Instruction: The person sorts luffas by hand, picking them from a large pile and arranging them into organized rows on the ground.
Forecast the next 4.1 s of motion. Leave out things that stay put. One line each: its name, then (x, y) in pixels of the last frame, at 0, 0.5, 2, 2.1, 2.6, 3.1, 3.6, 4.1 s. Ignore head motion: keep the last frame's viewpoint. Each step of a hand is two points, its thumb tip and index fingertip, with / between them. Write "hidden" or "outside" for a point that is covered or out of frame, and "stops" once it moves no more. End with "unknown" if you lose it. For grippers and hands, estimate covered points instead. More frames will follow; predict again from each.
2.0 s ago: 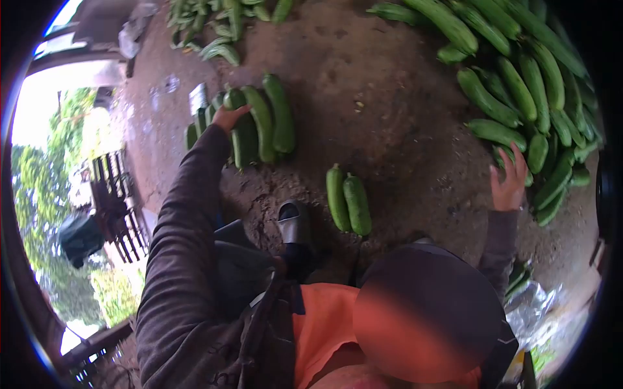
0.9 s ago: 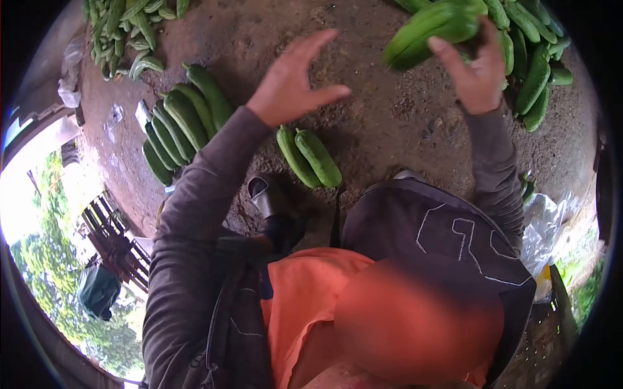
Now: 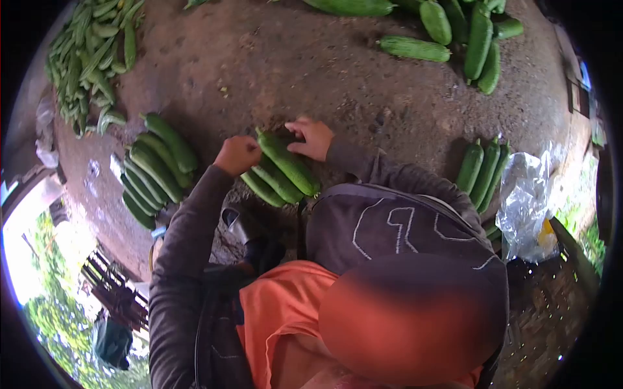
ribbed green luffa: (416, 49) (359, 70) (326, 154) stops
short plump luffa: (435, 21) (435, 21) (340, 137) (341, 139) (339, 131) (339, 131) (339, 131) (321, 126)
thick green luffa: (478, 44) (478, 44) (478, 44) (478, 44) (440, 39) (316, 84) (307, 139) (305, 164)
left hand: (260, 151)/(258, 153) (262, 142)/(261, 128) (317, 148)/(325, 132) (318, 149)/(324, 132) (319, 126)/(318, 107) (328, 134)/(317, 119) (299, 252)/(300, 247) (295, 240)/(302, 228)
right hand: (291, 150)/(288, 129) (359, 87)/(366, 59) (332, 150)/(339, 122) (369, 100)/(382, 78) (452, 61)/(465, 44) (328, 113)/(333, 67) (319, 165)/(314, 123) (325, 144)/(319, 121)

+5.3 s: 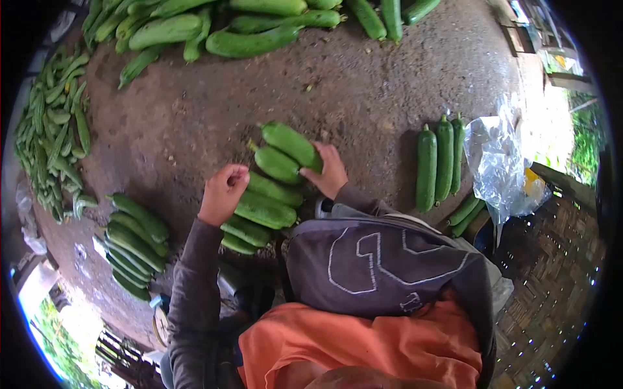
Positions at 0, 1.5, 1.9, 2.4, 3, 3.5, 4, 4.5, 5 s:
medium green luffa: (391, 18) (390, 8) (323, 112) (325, 118) stops
curved green luffa: (251, 43) (251, 43) (251, 43) (250, 41) (250, 127) (203, 262) (135, 264) (218, 262) (203, 258)
left hand: (246, 177)/(245, 170) (248, 169)/(248, 159) (254, 158)/(255, 149) (247, 159)/(247, 148) (242, 162)/(233, 117) (206, 271)/(206, 255) (134, 271)/(140, 257) (227, 267)/(224, 262) (214, 266)/(205, 262)
right hand: (303, 170)/(314, 144) (380, 19)/(402, 14) (335, 133)/(342, 109) (294, 41)/(285, 23) (277, 117)/(237, 100) (235, 195)/(219, 180) (254, 238)/(238, 228) (314, 272)/(310, 273) (294, 278)/(280, 281)

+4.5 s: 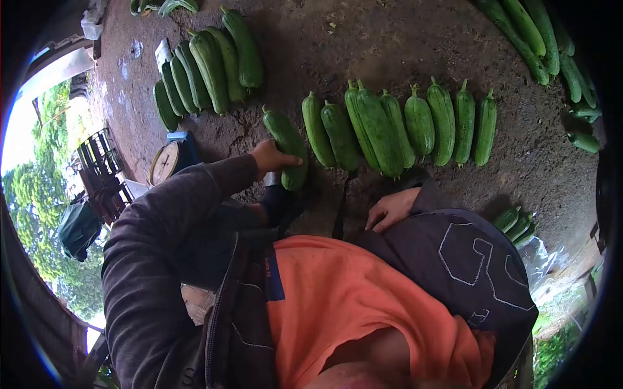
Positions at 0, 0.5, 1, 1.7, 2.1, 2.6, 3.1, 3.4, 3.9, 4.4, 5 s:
curved green luffa: (287, 148) (275, 134) (156, 103) (163, 102) hidden hidden hidden hidden (161, 105) stops
plump dark green luffa: hidden hidden hidden (524, 16) (524, 16) (514, 114) (484, 125) stops
long ribbed luffa: (516, 41) (516, 41) (516, 41) (516, 41) (516, 41) (516, 41) (516, 41) (510, 31) (408, 10) (176, 88) (184, 68)
thick green luffa: hidden hidden hidden hidden hidden hidden hidden hidden (515, 21) (515, 21) (475, 10)
left hand: (299, 161)/(294, 153) (288, 151)/(275, 139) (169, 111)/(155, 106) (161, 101)/(148, 94) (172, 40)/(172, 10) (239, 62)/(255, 33) (250, 69)/(266, 40) (276, 69)/(299, 42) (366, 84)/(354, 10) (187, 101)/(184, 99) (183, 82)/(175, 73)
right hand: (375, 234)/(366, 229) (356, 224)/(336, 214) (377, 209)/(367, 208) (506, 129)/(502, 126) (530, 43)/(544, 34) (524, 144)/(513, 133) (526, 90)/(537, 87) (522, 41)/(522, 31) (348, 74)/outside (487, 49)/(500, 22) (467, 60)/(471, 32)

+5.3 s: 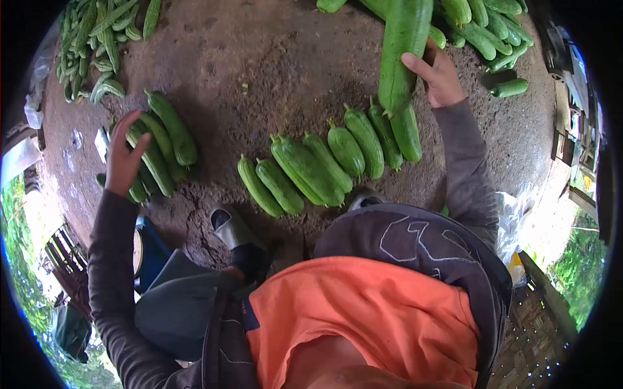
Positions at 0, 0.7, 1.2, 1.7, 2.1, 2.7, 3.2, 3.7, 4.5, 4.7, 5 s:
thick green luffa: (404, 49) (136, 193) (90, 198) (93, 199) (111, 197) stops
large light green luffa: (401, 17) (401, 17) (401, 17) (401, 17) (401, 17) (385, 15) (289, 110) (283, 69) (220, 95) (201, 105) (118, 163)
long dark green luffa: (510, 88) (510, 88) (510, 88) (510, 88) (510, 88) (510, 88) (510, 88) (512, 88) (520, 114) (472, 49) (229, 58)
left hand: (144, 135)/(139, 113) (173, 187)/(166, 159) (104, 198)/(91, 200) (107, 201)/(99, 204) (104, 192)/(102, 193) (106, 176)/(97, 158) (289, 115)/(302, 98) (288, 63)/(298, 63) (215, 95)/(230, 82) (191, 110)/(206, 100) (110, 167)/(115, 154)
right hand: (404, 57)/(402, 33) (265, 210)/(240, 183) (339, 141)/(322, 118) (382, 130)/(367, 104) (402, 82)/(402, 57) (400, 37)/(411, 15) (347, 153)/(335, 113) (494, 82)/(494, 99) (547, 165)/(542, 151) (538, 90)/(524, 72) outside

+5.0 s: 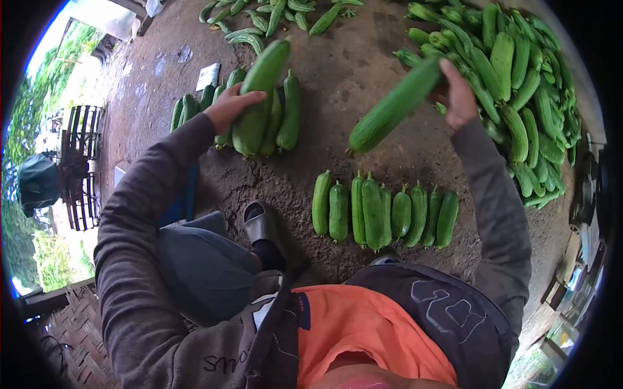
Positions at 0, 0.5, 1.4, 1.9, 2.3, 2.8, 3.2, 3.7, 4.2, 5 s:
large light green luffa: (258, 97) (238, 103) stops
long dark green luffa: (396, 104) (312, 116) stops
large thick luffa: (448, 78) (448, 78) (448, 87) (435, 135) (402, 190) (313, 177) (285, 144) (274, 94) (275, 99) (273, 99)
curved pale green luffa: hidden hidden hidden hidden (474, 205) (474, 205) (474, 205) (473, 177) (480, 197) (463, 222)
left hand: (264, 93)/(261, 90) (246, 108)/(227, 100) (335, 122)/(337, 100) (389, 163)/(387, 150) (400, 221)/(395, 201) (330, 192)/(331, 185) (296, 161)/(286, 145) (288, 102)/(271, 89) (287, 114)/(271, 93) (286, 113)/(272, 93)
right hand: (444, 62)/(433, 64) (307, 72)/(319, 74) (452, 93)/(467, 81) (464, 163)/(454, 161) (414, 242)/(404, 229) (417, 239)/(419, 228) (434, 245)/(432, 237) (473, 192)/(485, 182) (472, 203)/(489, 198) (491, 184)/(501, 185)

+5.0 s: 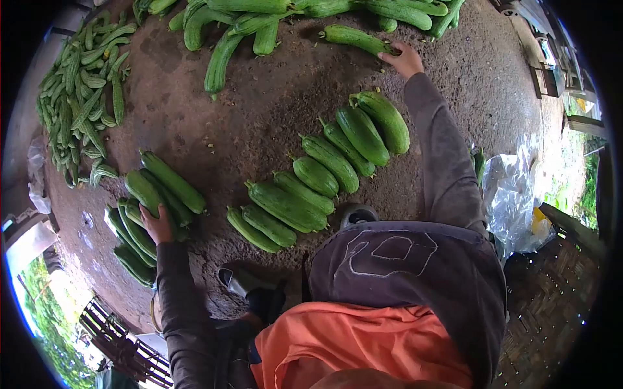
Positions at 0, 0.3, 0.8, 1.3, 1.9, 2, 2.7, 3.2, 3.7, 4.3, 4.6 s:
slim curved luffa: (358, 40) (404, 43) (388, 82) (396, 99) stops
long green luffa with stem: (399, 13) (399, 13) (399, 13) (399, 13) (428, 20) (440, 35) (302, 174) (293, 188) (292, 191) (160, 184) (99, 276)
left hand: (160, 205)/(139, 202) (158, 206)/(138, 203) (157, 206)/(138, 203) (158, 206)/(138, 204) (159, 206)/(138, 203) (159, 205)/(139, 202) (160, 203)/(139, 204) (160, 204)/(139, 204) (162, 205)/(142, 204) (182, 198)/(176, 176) (107, 276)/(101, 273)
right hand: (379, 54)/(391, 43) (425, 41)/(431, 36) (380, 91)/(386, 70) (405, 37)/(415, 25) (424, 29)/(435, 21) (459, 42)/(463, 35) (299, 187)/(293, 150) (291, 199)/(285, 165) (301, 200)/(300, 169) (215, 219)/(188, 181) (296, 154)/(279, 124)

